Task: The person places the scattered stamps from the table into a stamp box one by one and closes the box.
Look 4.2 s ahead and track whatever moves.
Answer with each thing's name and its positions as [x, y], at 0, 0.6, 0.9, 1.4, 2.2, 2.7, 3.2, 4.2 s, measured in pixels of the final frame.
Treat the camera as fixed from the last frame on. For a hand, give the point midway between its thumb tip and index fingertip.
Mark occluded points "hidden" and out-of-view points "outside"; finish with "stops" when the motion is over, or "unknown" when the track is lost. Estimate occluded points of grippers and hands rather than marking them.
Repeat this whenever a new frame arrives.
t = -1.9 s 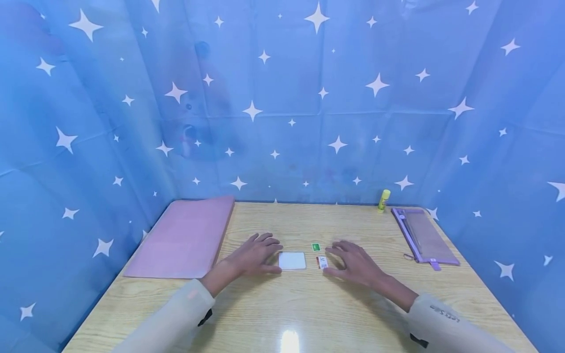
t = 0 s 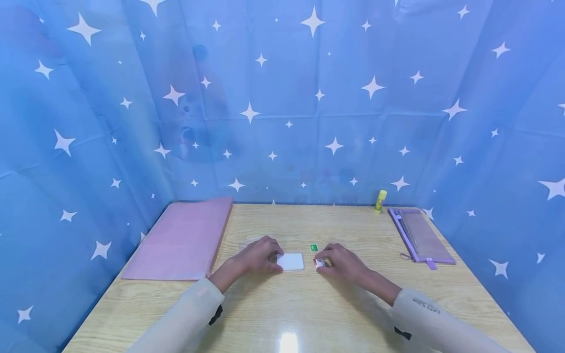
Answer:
white and red stamp: [320, 263] [318, 261] [316, 261] [315, 259] [314, 256] [306, 253] [295, 258] [283, 261]
right hand: [324, 265] [323, 264] [322, 263] [322, 259] [320, 252] [314, 251] [302, 253] [292, 260]

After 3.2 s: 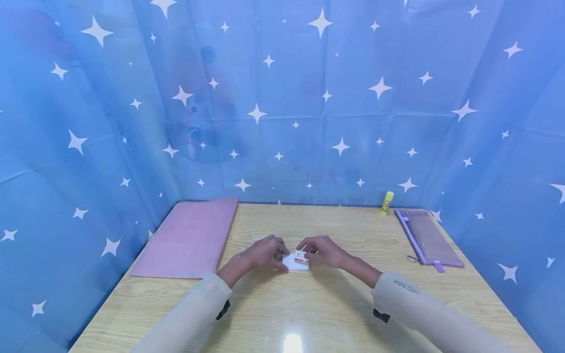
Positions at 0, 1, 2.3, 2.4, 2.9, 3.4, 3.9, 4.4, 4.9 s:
white and red stamp: [301, 258] [288, 261] stops
right hand: [308, 253] [298, 260] [298, 259] [298, 259] [302, 255] [309, 249] [317, 243] [321, 242] [324, 246]

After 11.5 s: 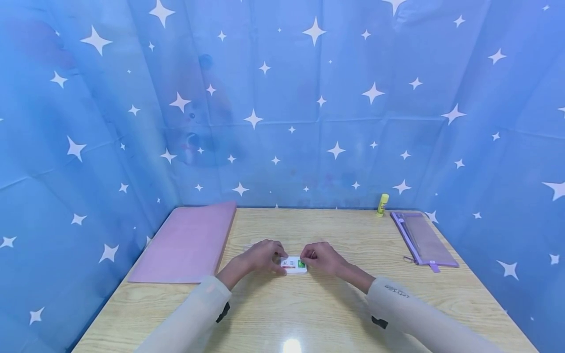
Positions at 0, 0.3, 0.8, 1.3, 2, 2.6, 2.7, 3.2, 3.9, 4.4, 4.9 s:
left hand: [294, 266] [294, 266] [294, 266] [294, 266] [294, 266] [294, 260] [292, 257] [279, 248] [261, 250] [258, 254] [258, 255]
right hand: [309, 261] [309, 260] [309, 260] [309, 261] [311, 258] [309, 251] [307, 250] [293, 246] [279, 247] [272, 247] [269, 253]

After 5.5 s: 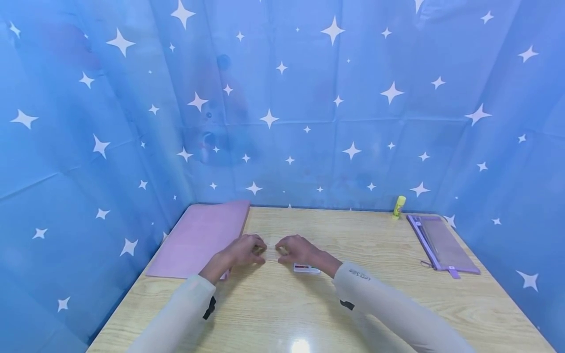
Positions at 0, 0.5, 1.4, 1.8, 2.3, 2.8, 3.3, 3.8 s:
clear plastic box lid: [271, 252] [275, 252] [294, 249] [301, 253] [306, 260] [306, 262] stops
left hand: [272, 255] [276, 254] [294, 252] [300, 255] [304, 260] [305, 266] stops
right hand: [284, 255] [288, 253] [308, 251] [315, 255] [319, 260] [320, 265] stops

